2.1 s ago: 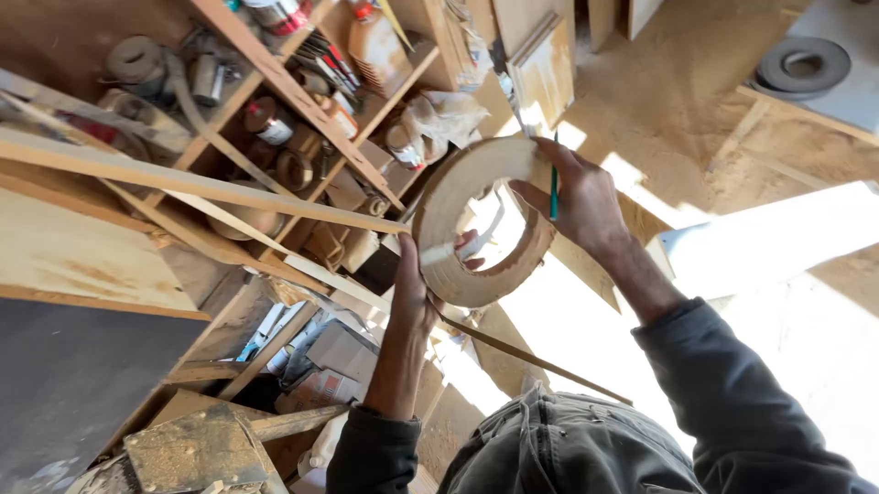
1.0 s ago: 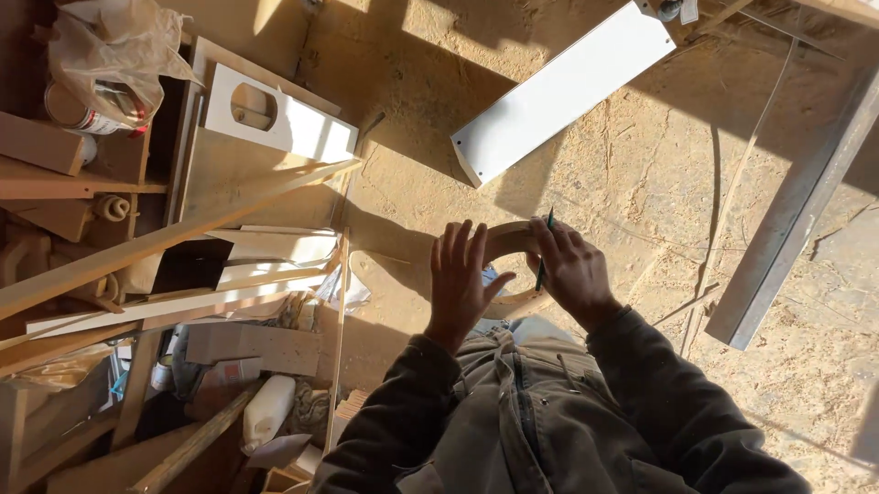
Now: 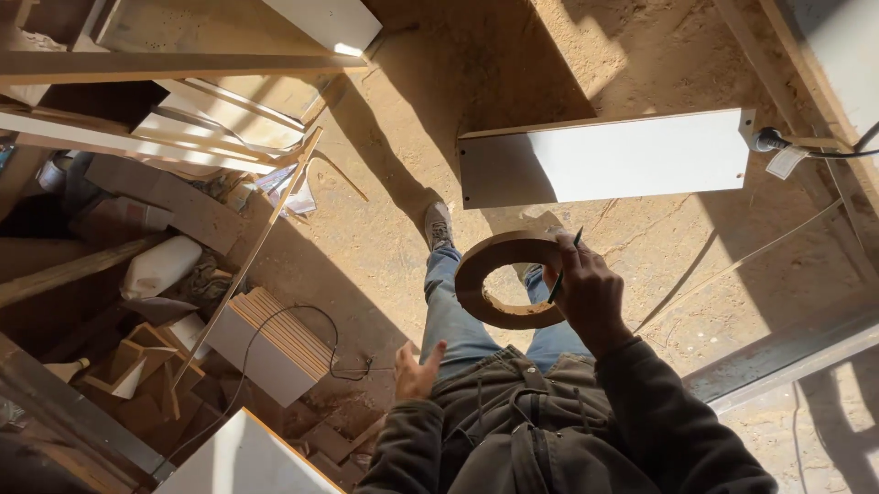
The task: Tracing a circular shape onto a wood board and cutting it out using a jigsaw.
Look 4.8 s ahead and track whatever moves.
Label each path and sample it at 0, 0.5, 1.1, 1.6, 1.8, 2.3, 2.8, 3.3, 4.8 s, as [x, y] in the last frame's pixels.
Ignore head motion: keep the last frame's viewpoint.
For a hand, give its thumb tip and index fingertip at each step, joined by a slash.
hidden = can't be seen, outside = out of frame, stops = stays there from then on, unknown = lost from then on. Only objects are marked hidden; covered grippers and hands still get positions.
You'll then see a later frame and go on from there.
wooden ring template: [514, 280] [516, 285] [521, 256] [534, 239] [533, 241] [505, 283] [488, 297] [500, 293] [541, 237]
green pencil: [564, 266] [557, 262] [542, 238] [599, 225] [601, 211] [622, 334] [507, 286] [520, 279] [613, 230]
left hand: [441, 343]/[409, 342] [504, 298]/[456, 267] [504, 245]/[489, 225] [500, 244]/[471, 227] [499, 251]/[468, 233] [470, 290]/[446, 269] [476, 288]/[462, 269] [488, 289]/[475, 265] [505, 233]/[479, 206]
right hand: [545, 261]/[561, 234] [539, 266]/[546, 233] [525, 247]/[528, 206] [566, 240]/[585, 194] [569, 227]/[582, 183] [595, 322]/[600, 316] [492, 306]/[479, 265] [507, 300]/[500, 257] [586, 227]/[593, 209]

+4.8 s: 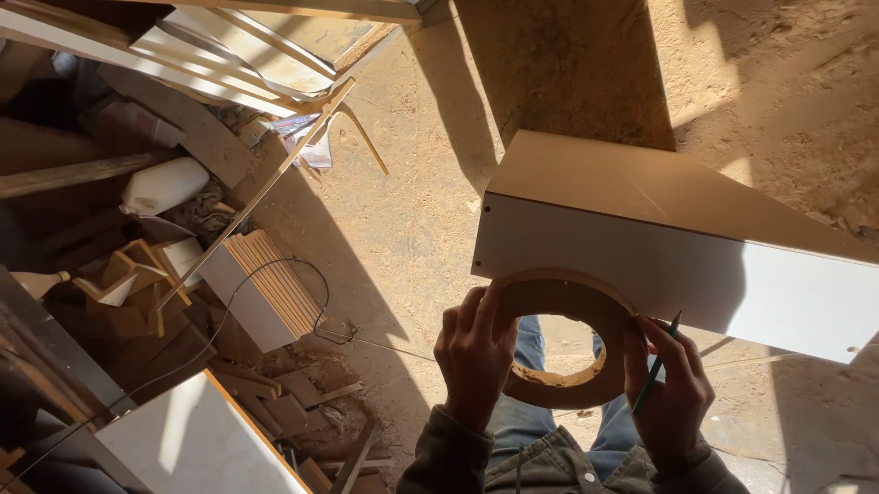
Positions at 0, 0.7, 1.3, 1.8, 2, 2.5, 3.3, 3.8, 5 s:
wooden ring template: [560, 340] [556, 327] [561, 323] [566, 326] [558, 325] [550, 328] [549, 328] [549, 324] [572, 325]
green pencil: [657, 364] [656, 354] [680, 356] [685, 354] [679, 349] [683, 352] [679, 350] [677, 352] [700, 362]
left hand: [517, 317]/[494, 281] [516, 308]/[498, 284] [520, 305]/[503, 281] [521, 304]/[502, 280] [519, 305]/[497, 282] [497, 297]/[477, 274] [494, 302]/[472, 277] [616, 327]/[594, 284] [624, 322]/[606, 282]
right hand: [623, 343]/[639, 324] [623, 329]/[639, 311] [631, 328]/[668, 324] [631, 329]/[665, 320] [629, 326]/[658, 316] [637, 324]/[667, 321] [636, 326]/[660, 314] [632, 327]/[657, 315] [666, 346]/[682, 333]

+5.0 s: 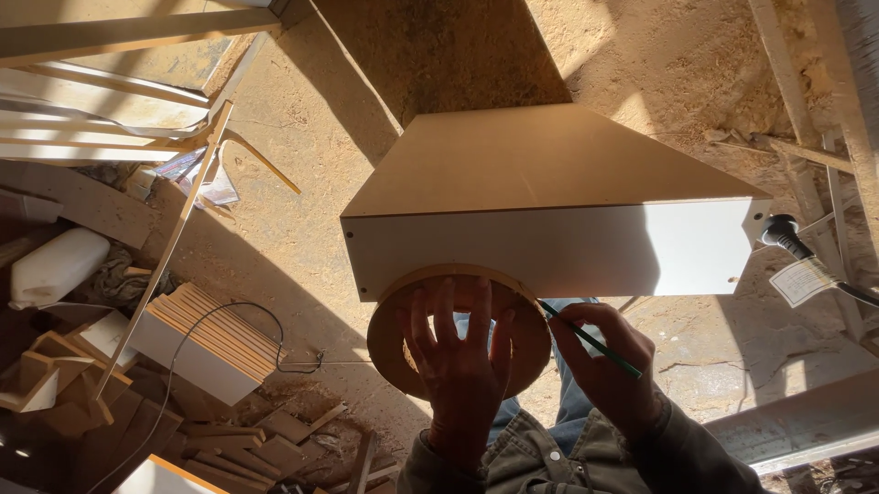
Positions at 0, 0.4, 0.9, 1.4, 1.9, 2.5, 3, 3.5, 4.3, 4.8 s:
wooden ring template: [459, 335] [458, 333] [458, 333] [455, 334] [452, 336] [451, 335] [449, 335] [450, 334] [452, 338] [438, 343]
green pencil: [589, 338] [578, 319] [584, 329] [584, 326] [580, 309] [520, 275] [495, 270] [537, 270] [594, 296] [520, 273]
right hand: [557, 328]/[568, 313] [545, 312]/[551, 299] [553, 324]/[556, 310] [553, 319]/[555, 305] [546, 305]/[551, 291] [495, 274]/[494, 261] [472, 278]/[466, 262] [509, 283]/[504, 268] [558, 301]/[558, 287] [498, 280]/[488, 263]

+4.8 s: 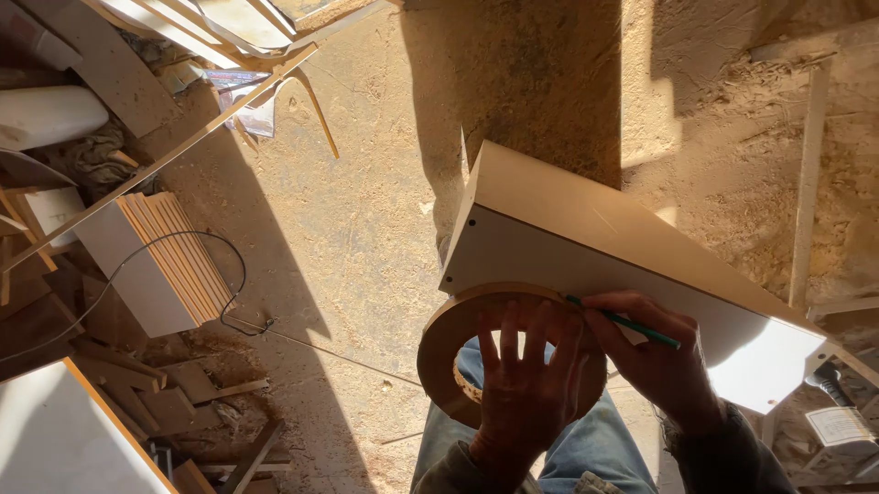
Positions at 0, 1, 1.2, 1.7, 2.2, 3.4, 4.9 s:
wooden ring template: [511, 357] [494, 356] [493, 358] [493, 358] [497, 359] [528, 354] [532, 364]
green pencil: [622, 321] [503, 271] [495, 269] [490, 263] [484, 271] [669, 346] [638, 436]
left hand: [588, 358]/[572, 315] [580, 354]/[553, 304] [577, 354]/[551, 301] [582, 352]/[551, 300] [584, 355]/[556, 299] [592, 358]/[582, 317] [592, 359]/[584, 315]
right hand: [593, 319]/[592, 301] [479, 293]/[473, 282] [476, 289]/[468, 278] [471, 294]/[465, 287] [466, 294]/[458, 283] [635, 347]/[636, 335] [618, 420]/[608, 405]

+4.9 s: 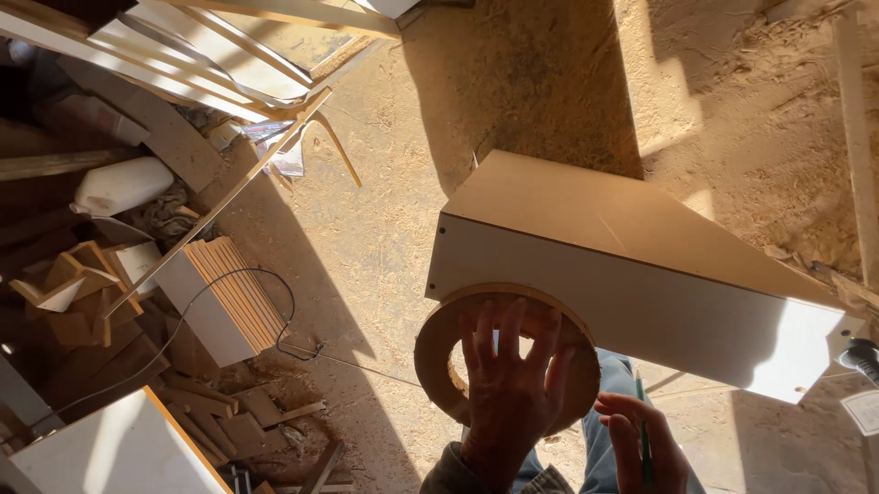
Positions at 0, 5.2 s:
wooden ring template: [505, 360] [266, 332]
left hand: [568, 350]/[552, 307] [227, 384]/[230, 344]
right hand: [621, 416]/[611, 401] [397, 478]/[405, 466]

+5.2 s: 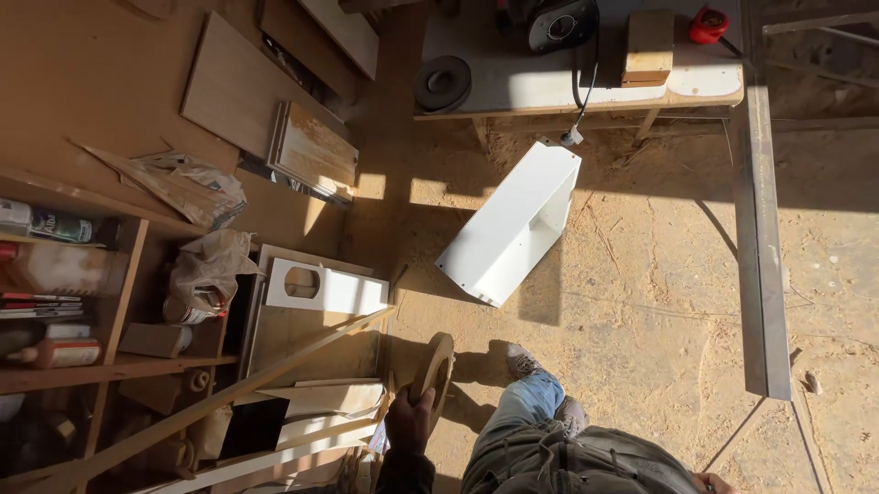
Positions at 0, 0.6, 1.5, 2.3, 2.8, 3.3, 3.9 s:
wooden ring template: [434, 384] [515, 279] [690, 10] outside stops
green pencil: hidden [678, 351] outside outside outside outside outside
black power cord with plug: [586, 96] [586, 96] [586, 96] [586, 96] [586, 96] [609, 79] [648, 25]
left hand: [431, 392]/[420, 388] [504, 273]/[497, 270] [612, 47]/[606, 69] unknown
right hand: [673, 482]/[673, 476] [663, 340]/[656, 350] [765, 3]/[755, 5] outside outside outside outside

